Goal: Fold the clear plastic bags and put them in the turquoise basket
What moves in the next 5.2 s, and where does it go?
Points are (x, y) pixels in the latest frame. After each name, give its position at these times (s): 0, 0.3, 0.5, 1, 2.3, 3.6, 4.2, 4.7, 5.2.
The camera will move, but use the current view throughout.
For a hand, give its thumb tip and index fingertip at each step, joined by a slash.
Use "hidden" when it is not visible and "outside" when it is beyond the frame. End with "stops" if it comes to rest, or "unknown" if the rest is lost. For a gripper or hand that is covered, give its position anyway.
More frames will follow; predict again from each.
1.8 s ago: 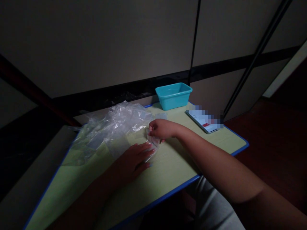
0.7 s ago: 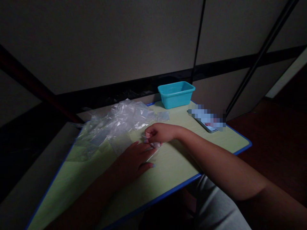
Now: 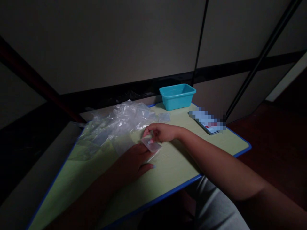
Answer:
small folded clear plastic bag: (152, 147) (152, 147) (153, 149) (154, 149) (152, 154) stops
left hand: (153, 166)/(159, 150) (153, 167)/(160, 149) (153, 169)/(160, 151) (154, 169)/(161, 153) (145, 149)/(144, 143) (146, 150)/(145, 149) (151, 161)/(147, 151) (154, 166)/(148, 151) (153, 170)/(148, 151)
right hand: (151, 143)/(144, 139) (151, 143)/(145, 141) (150, 145)/(149, 142) (153, 147)/(152, 143) (154, 145)/(146, 146) (159, 144)/(147, 145) (155, 145)/(146, 143) (145, 130)/(147, 138) (145, 133)/(149, 140)

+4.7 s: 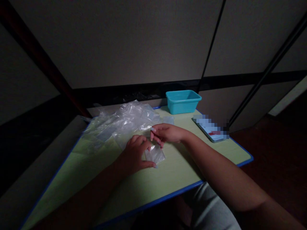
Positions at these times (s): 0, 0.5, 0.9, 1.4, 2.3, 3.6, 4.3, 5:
left hand: (155, 167)/(151, 152) (154, 171)/(151, 152) (156, 173)/(154, 148) (156, 174)/(149, 152) (153, 169)/(149, 149) stops
right hand: (151, 131)/(152, 139) (150, 134)/(153, 141) (150, 144)/(153, 150) (158, 152)/(158, 153) (163, 156)/(163, 149) (158, 144)/(159, 151) (159, 147)/(163, 155) (159, 145)/(158, 150)

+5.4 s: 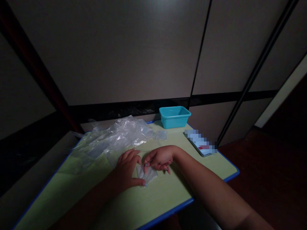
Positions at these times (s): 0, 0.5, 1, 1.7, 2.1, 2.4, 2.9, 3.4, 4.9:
left hand: (143, 186)/(139, 166) (144, 171)/(141, 168) (144, 184)/(140, 167) (146, 185)/(141, 167) (147, 185)/(141, 167) (146, 185)/(142, 167) (148, 186)/(142, 167) (147, 186)/(145, 165) (147, 179)/(142, 167)
right hand: (150, 169)/(146, 175) (149, 169)/(146, 174) (153, 171)/(158, 176) (158, 171)/(156, 179) (152, 165)/(150, 171) (154, 161)/(155, 166) (150, 160)/(150, 165) (150, 158)/(151, 164) (152, 141)/(148, 145)

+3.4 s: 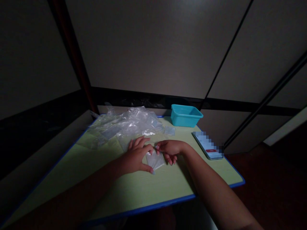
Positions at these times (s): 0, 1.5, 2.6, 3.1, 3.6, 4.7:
small folded clear plastic bag: (155, 160) (155, 159) (155, 159) (152, 156) (146, 141) (146, 145)
left hand: (151, 174)/(152, 154) (152, 167)/(149, 156) (152, 151)/(151, 148) (152, 145)/(156, 148) (146, 140)/(149, 135) (146, 137)/(149, 134)
right hand: (157, 149)/(157, 155) (162, 133)/(159, 136) (155, 137)/(154, 143) (158, 135)/(154, 140) (152, 136)/(154, 136) (145, 144)/(147, 142)

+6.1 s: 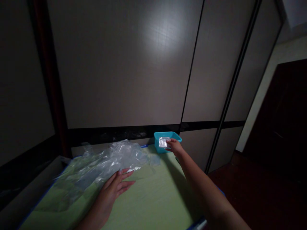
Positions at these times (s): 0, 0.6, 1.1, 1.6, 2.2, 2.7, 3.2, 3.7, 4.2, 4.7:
small folded clear plastic bag: (164, 142) (167, 141) (156, 200) (171, 194) (144, 182) (145, 184) (146, 186) (147, 188) (144, 186) (149, 186)
turquoise plastic basket: (167, 142) (167, 140) (150, 171) (149, 177) (149, 175) (150, 175) (150, 176) (151, 178) stops
left hand: (124, 170)/(128, 169) (128, 172)/(131, 177) (124, 170)/(134, 172) (129, 173)/(135, 172) (131, 174)/(133, 171) (131, 174)/(134, 170) (131, 173)/(135, 170) (131, 174)/(135, 171) (131, 173)/(135, 171) (128, 171)/(135, 173)
right hand: (164, 139)/(169, 142) (168, 138)/(171, 140) (160, 190)/(164, 192) (171, 182)/(174, 184) (143, 178)/(146, 175) unknown

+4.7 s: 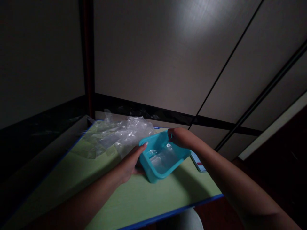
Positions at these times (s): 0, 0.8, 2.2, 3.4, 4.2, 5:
turquoise plastic basket: (164, 156) (182, 131) (179, 129) stops
large crumpled clear plastic bag: hidden (139, 134) (139, 134) (141, 146) (147, 165) (146, 169)
left hand: (146, 144)/(149, 148) (133, 134)/(135, 137) (137, 155)/(136, 138) (140, 141)/(138, 146) (136, 139)/(142, 142) (140, 158)/(142, 146)
right hand: (171, 141)/(171, 139) (180, 139)/(182, 140) (149, 134)/(148, 125) (152, 143)/(151, 136) (161, 138)/(156, 148) (155, 143)/(150, 140)

